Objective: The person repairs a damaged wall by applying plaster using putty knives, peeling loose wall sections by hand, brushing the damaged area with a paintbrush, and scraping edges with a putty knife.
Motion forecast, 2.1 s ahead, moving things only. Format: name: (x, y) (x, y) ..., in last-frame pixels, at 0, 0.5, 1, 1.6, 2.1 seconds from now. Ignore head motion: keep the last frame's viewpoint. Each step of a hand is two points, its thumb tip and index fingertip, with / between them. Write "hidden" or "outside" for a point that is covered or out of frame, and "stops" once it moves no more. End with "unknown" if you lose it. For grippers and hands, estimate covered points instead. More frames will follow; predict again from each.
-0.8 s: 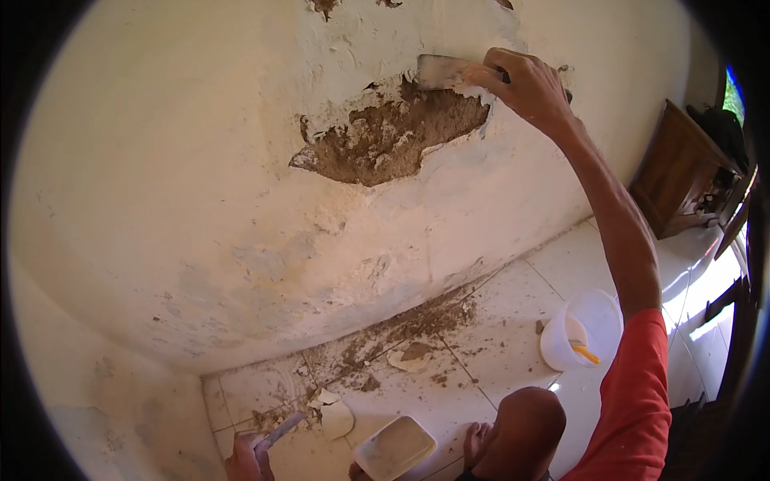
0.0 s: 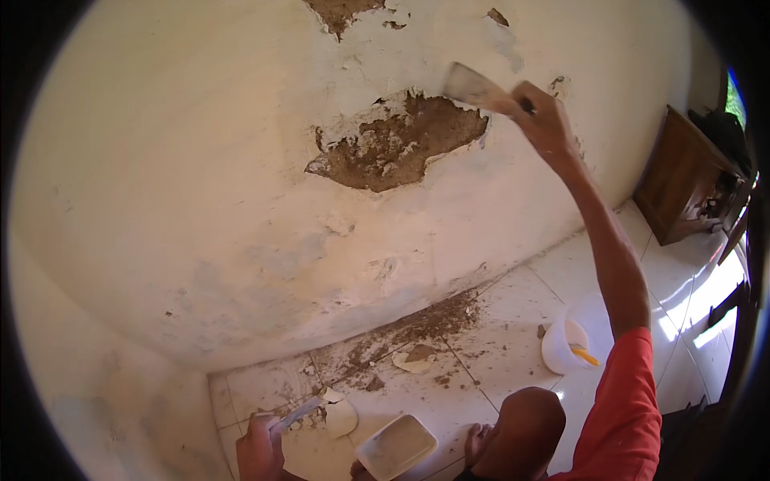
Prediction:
wide-blade putty knife with dark handle: (496, 97) (474, 83) (542, 120) (394, 116) (415, 104)
plaster-coated grey putty knife: (289, 420) (278, 416) (277, 419) (279, 406) (279, 403)
left hand: (276, 428)/(274, 419) (265, 423)/(261, 416) (262, 430)/(255, 421) (267, 415)/(260, 408) (263, 410)/(259, 406)
right hand: (498, 101)/(516, 108) (471, 83)/(494, 87) (543, 122)/(550, 131) (395, 114)/(411, 109) (409, 100)/(442, 101)

